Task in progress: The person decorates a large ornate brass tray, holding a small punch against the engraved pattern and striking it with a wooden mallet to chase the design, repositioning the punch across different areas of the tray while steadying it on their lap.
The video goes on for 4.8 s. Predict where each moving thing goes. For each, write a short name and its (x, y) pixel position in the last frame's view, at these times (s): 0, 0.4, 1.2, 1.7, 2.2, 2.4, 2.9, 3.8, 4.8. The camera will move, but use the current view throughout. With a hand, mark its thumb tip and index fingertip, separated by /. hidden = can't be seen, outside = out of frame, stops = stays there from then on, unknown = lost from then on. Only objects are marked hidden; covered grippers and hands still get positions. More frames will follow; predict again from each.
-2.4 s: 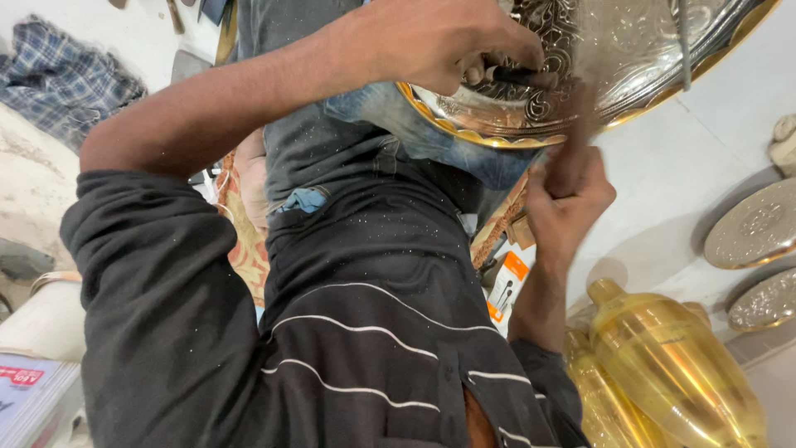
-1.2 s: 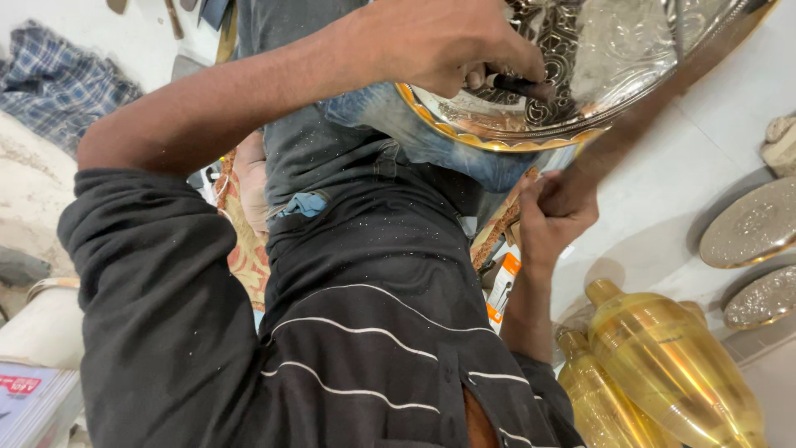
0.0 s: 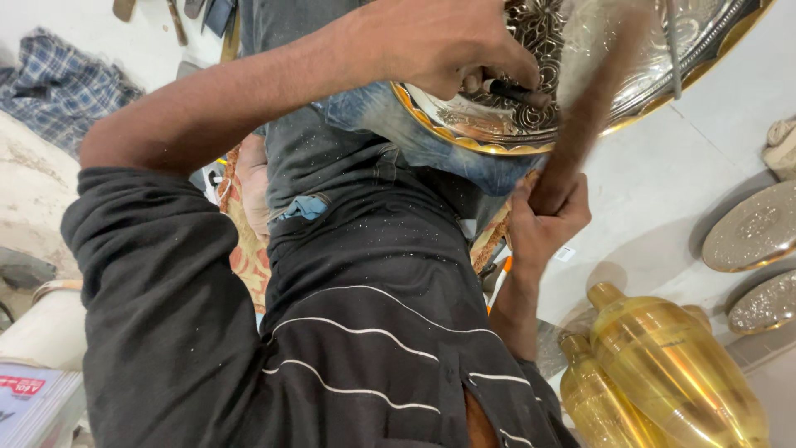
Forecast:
wooden mallet stick: (593, 106) (621, 124) (606, 153) (570, 95) (570, 93) (612, 166) (649, 243) (590, 118) (553, 99)
small metal punch: (516, 93) (516, 92) (517, 93) (513, 92) (510, 90) (514, 94) (524, 48) (512, 59) (509, 98)
large ornate brass tray: (575, 42) (579, 46) (579, 40) (615, 40) (624, 38) (578, 44) (561, 53) (547, 54) (513, 40)
left hand: (472, 75)/(544, 83) (468, 77)/(542, 84) (469, 81)/(544, 82) (465, 73)/(537, 77) (467, 63)/(541, 77) (475, 75)/(542, 92) (480, 75)/(518, 34) (465, 80)/(522, 34) (468, 105)/(523, 81)
right hand: (513, 176)/(534, 179) (517, 174)/(541, 167) (530, 170)/(550, 164) (516, 178)/(533, 171) (511, 180)/(529, 174) (520, 182)/(542, 179) (507, 171)/(536, 179) (491, 175)/(515, 171) (523, 163)/(554, 154)

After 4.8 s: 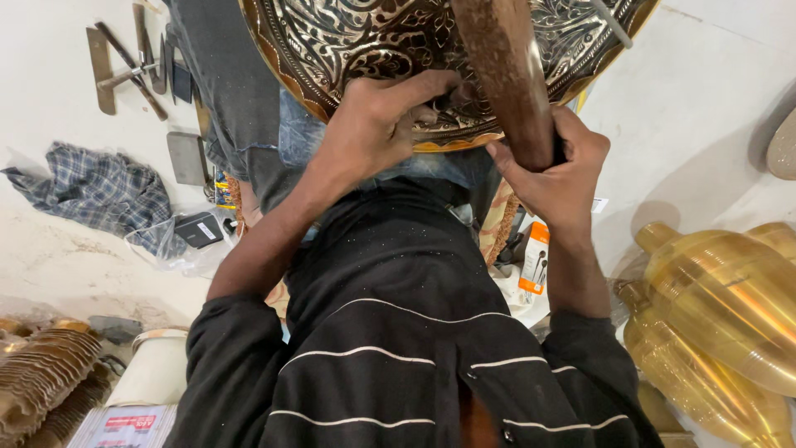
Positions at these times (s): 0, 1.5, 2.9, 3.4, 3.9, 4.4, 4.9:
wooden mallet stick: (507, 72) (544, 65) (469, 54) (515, 54) (460, 54) (501, 57) (519, 56)
large ornate brass tray: (435, 35) (438, 36) (497, 8) (414, 26) (493, 9) (401, 27) (432, 26)
left hand: (414, 110)/(456, 75) (413, 111)/(454, 70) (414, 115)/(462, 70) (413, 121)/(458, 75) (416, 118)/(456, 73) (415, 116)/(461, 74) (432, 129)/(452, 74)
right hand: (494, 148)/(525, 129) (553, 122)/(576, 103) (541, 141)/(561, 122) (543, 120)/(569, 111) (554, 139)/(571, 117) (549, 145)/(560, 117) (544, 139)/(561, 124)

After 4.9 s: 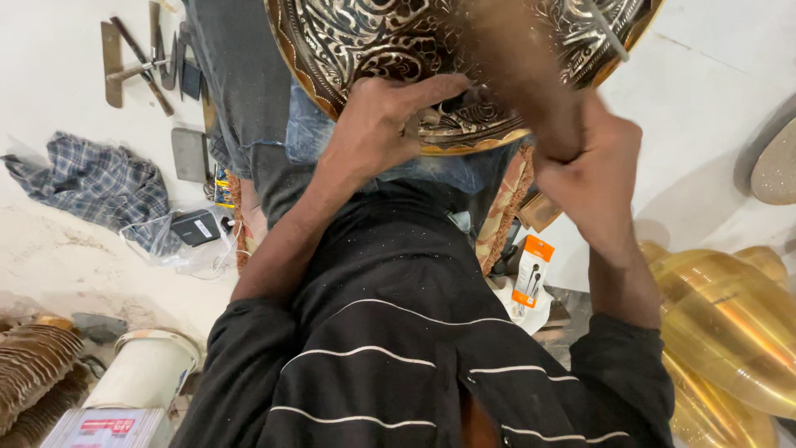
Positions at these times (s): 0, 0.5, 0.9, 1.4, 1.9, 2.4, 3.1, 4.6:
wooden mallet stick: (522, 68) (637, 65) (477, 66) (605, 70) (590, 76) (565, 104) (544, 113) (514, 90)
small metal punch: (458, 100) (466, 101) (468, 102) (469, 103) (426, 65) (457, 80) (462, 96) (455, 91)
large ornate brass tray: (442, 35) (462, 34) (507, 21) (462, 32) (465, 31) (465, 36) (455, 60) (420, 50)
left hand: (436, 134)/(459, 81) (428, 117)/(467, 78) (419, 119)/(469, 78) (428, 122)/(471, 81) (420, 81)/(431, 41) (420, 92)/(463, 60) (419, 107)/(461, 78) (428, 109)/(460, 69)
right hand: (543, 148)/(560, 135) (558, 116)/(578, 109) (540, 150)/(555, 132) (545, 125)/(566, 120) (521, 141)/(548, 131) (468, 190)/(487, 180) (511, 158)/(550, 163) (552, 156)/(566, 134)

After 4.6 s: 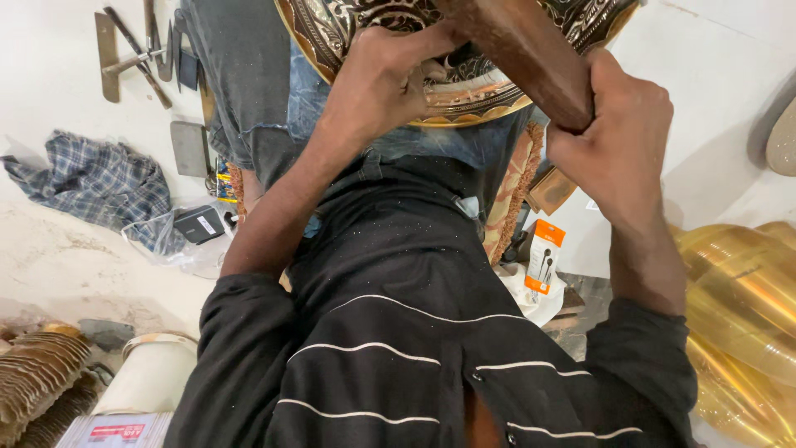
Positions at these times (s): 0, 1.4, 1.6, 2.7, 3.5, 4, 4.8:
wooden mallet stick: (522, 52) (521, 41) (562, 41) (565, 33) (522, 31) (540, 34) (515, 30)
large ornate brass tray: (423, 12) (421, 3) (460, 1) outside outside outside outside
left hand: (433, 78)/(466, 28) (449, 90)/(465, 25) (450, 89)/(468, 23) (448, 88)/(463, 26) (431, 82)/(470, 25) (426, 77)/(472, 21) (419, 80)/(469, 24)
right hand: (566, 120)/(580, 93) (561, 104)/(575, 86) (551, 94)/(576, 83) (553, 89)/(573, 75) (554, 104)/(572, 82) (562, 101)/(580, 82) (560, 105)/(569, 83)

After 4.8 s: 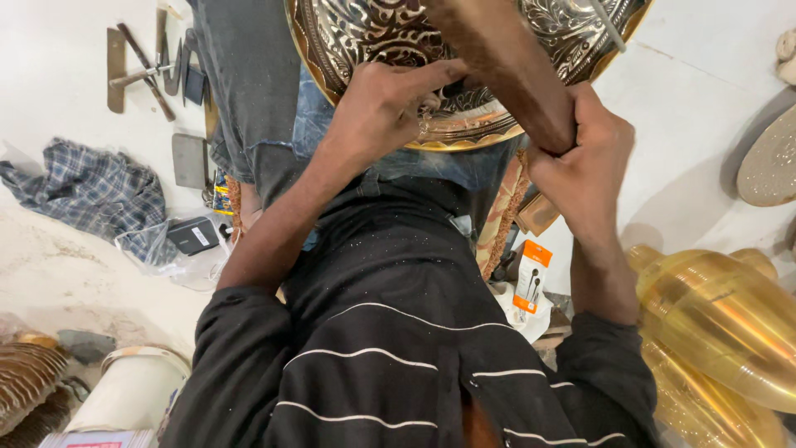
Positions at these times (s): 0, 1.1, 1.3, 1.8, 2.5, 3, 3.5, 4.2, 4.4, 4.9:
wooden mallet stick: (507, 65) (556, 109) (567, 109) (569, 108) (561, 105) (584, 100) (542, 111) (522, 135) (520, 137) (531, 140)
small metal punch: (458, 86) (476, 84) (476, 91) (485, 92) (489, 91) (482, 99) (477, 104) (466, 112) (464, 114) (459, 118)
large ornate brass tray: (420, 30) (509, 62) (507, 69) (515, 67) (516, 62) (509, 63) (505, 61) (502, 65) stops
left hand: (418, 105)/(466, 58) (460, 110)/(476, 72) (464, 123)/(479, 85) (462, 115)/(484, 77) (454, 108)/(486, 73) (453, 113)/(482, 83) (441, 109)/(477, 87) (430, 117)/(477, 99) (430, 118)/(474, 99) (419, 114)/(469, 104)
right hand: (548, 134)/(556, 114) (479, 182)/(503, 168) (496, 173)/(517, 161) (517, 175)/(533, 162) (507, 179)/(527, 166) (497, 178)/(516, 168) (489, 188)/(504, 171) (473, 201)/(487, 187) (468, 205)/(482, 190) (478, 207)/(497, 197)

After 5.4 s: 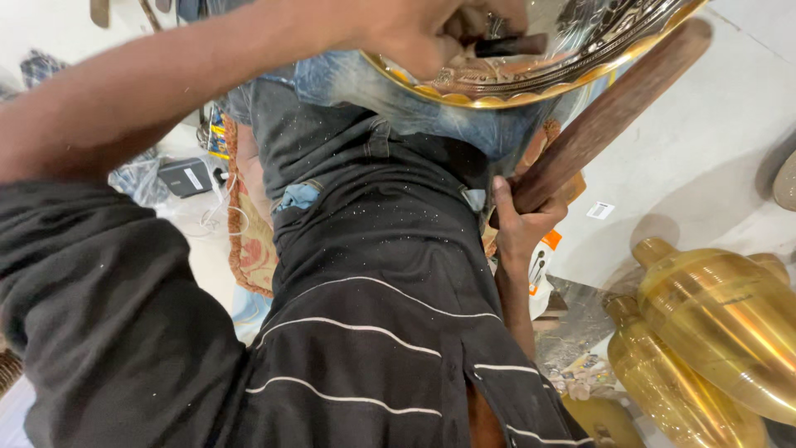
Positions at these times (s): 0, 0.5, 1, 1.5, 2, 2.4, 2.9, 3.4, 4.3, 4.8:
wooden mallet stick: (607, 118) (553, 90) (605, 80) (558, 80) (638, 87) (600, 100) (550, 81) (626, 91) (544, 90) (630, 94)
small metal punch: (510, 46) (476, 19) (485, 34) (484, 38) (485, 37) (481, 43) (482, 33) (480, 43) (479, 35) (475, 39)
large ornate brass tray: (547, 19) (516, 17) outside outside outside outside outside (509, 2) outside (509, 2)
left hand: (467, 58)/(517, 27) (415, 31)/outside (418, 48)/(480, 13) (420, 60)/(482, 13) (441, 67)/(480, 17) (425, 66)/(472, 24) (412, 35)/(478, 10) (410, 40)/(478, 20) (403, 36)/(477, 11) (405, 40)/(478, 20)
right hand: (496, 183)/(512, 181) (500, 160)/(528, 153) (528, 149)/(550, 135) (528, 155)/(550, 154) (534, 161)/(552, 157) (527, 159)/(550, 157) (520, 157)/(542, 156) (536, 151)/(554, 149) (513, 166)/(530, 148) (534, 147)/(550, 145)

